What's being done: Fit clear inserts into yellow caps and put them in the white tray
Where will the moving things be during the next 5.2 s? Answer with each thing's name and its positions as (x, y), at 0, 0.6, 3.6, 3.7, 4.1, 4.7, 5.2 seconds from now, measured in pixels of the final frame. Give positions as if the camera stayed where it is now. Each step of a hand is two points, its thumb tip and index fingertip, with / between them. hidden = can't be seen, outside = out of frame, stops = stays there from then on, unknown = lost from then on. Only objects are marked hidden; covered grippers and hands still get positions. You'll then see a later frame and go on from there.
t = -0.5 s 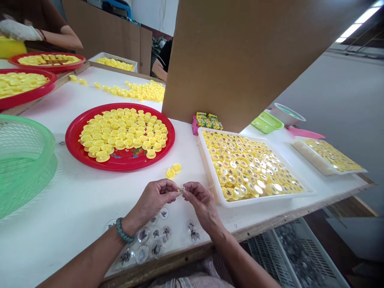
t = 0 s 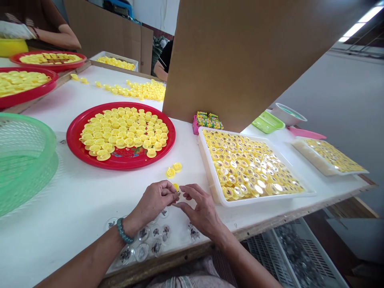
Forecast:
yellow cap: (170, 172) (170, 172) (170, 172) (170, 172) (170, 172) (171, 173) (169, 182)
left hand: (180, 195)/(177, 194) (167, 189)/(172, 182) unknown
right hand: (179, 203)/(178, 189) (181, 191)/(174, 187) (267, 157)/(261, 155) (259, 161)/(251, 157) (176, 209)/(170, 208) (173, 221)/(164, 221) (168, 212)/(167, 216)

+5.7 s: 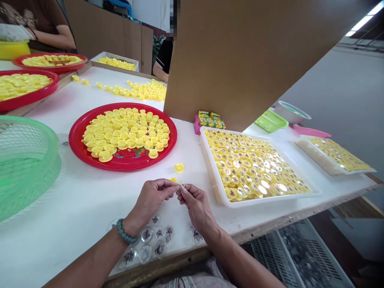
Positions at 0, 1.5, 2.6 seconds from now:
clear round insert: (181, 186) (171, 181) (172, 183)
left hand: (179, 187)/(179, 186) (170, 180)/(172, 179) (175, 180)/(171, 181)
right hand: (182, 188)/(178, 192) (176, 184)/(171, 179) (174, 186)/(173, 186)

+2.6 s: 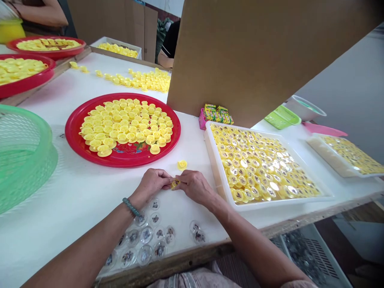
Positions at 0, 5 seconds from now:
right hand: (177, 185)/(175, 185) (329, 155)/(314, 141)

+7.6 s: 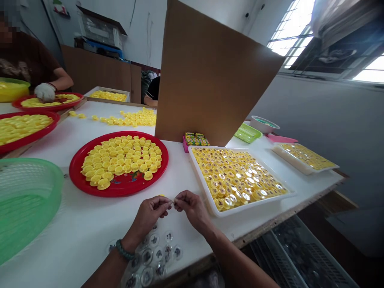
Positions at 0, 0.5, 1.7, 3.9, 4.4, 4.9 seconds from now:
yellow cap: (162, 197) hidden (162, 199) (278, 187) hidden hidden
clear round insert: (173, 202) (165, 197) (162, 198) (279, 186) hidden hidden
left hand: (170, 203)/(172, 203) (165, 197)/(163, 198) (160, 196)/(163, 195) unknown
right hand: (177, 200)/(177, 200) (169, 196)/(168, 193) (164, 200)/(162, 197) (275, 187)/(278, 189) (274, 186)/(270, 181) (186, 250)/(182, 224)

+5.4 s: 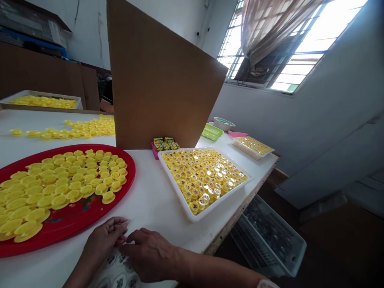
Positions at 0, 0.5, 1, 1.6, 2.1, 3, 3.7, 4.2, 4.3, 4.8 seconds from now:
bunch of yellow caps: hidden hidden hidden hidden (113, 185) (110, 185) (106, 192) (107, 182) (117, 179) (139, 205)
left hand: (129, 221)/(127, 221) (121, 219)/(121, 220) (121, 215)/(122, 217) (103, 205)/(100, 202) (110, 195)/(104, 181) (108, 198)/(102, 181) (104, 202)/(101, 188) (102, 193)/(101, 177) (112, 193)/(111, 177) (141, 221)/(134, 204)
right hand: (131, 265)/(125, 257) (117, 260)/(120, 249) (128, 242)/(121, 241) (126, 262)/(126, 251) (125, 185)/(121, 182) (120, 189)/(112, 174) (114, 194)/(106, 183) (118, 184)/(107, 171) (127, 182)/(116, 170) (143, 210)/(137, 194)

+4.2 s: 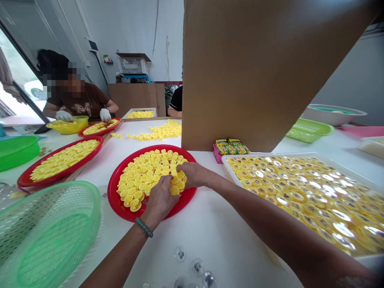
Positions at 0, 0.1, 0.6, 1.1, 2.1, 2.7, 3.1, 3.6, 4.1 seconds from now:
bunch of yellow caps: (178, 182) (186, 183) (206, 214) stops
yellow cap: hidden hidden hidden (185, 246) (194, 263) (193, 277) stops
yellow cap: hidden hidden hidden (200, 233) (200, 233) (200, 233) (200, 233) (200, 233) (202, 242)
clear round insert: hidden hidden hidden hidden outside (206, 270) (204, 258) (214, 247) (214, 242)
left hand: (175, 193)/(174, 178) (183, 196)/(182, 180) (209, 234)/(201, 212) (190, 248)/(190, 228) (190, 258)/(198, 234) (203, 262)/(194, 270) (202, 253)/(199, 255) (202, 242)/(194, 222) (200, 248)/(205, 229)
right hand: (187, 187)/(177, 172) (196, 187)/(186, 174) (211, 222)/(203, 201) (217, 286)/(206, 274) outside (202, 267)/(197, 263) (201, 273)/(202, 259) (216, 252)/(214, 240) (217, 251)/(210, 235)

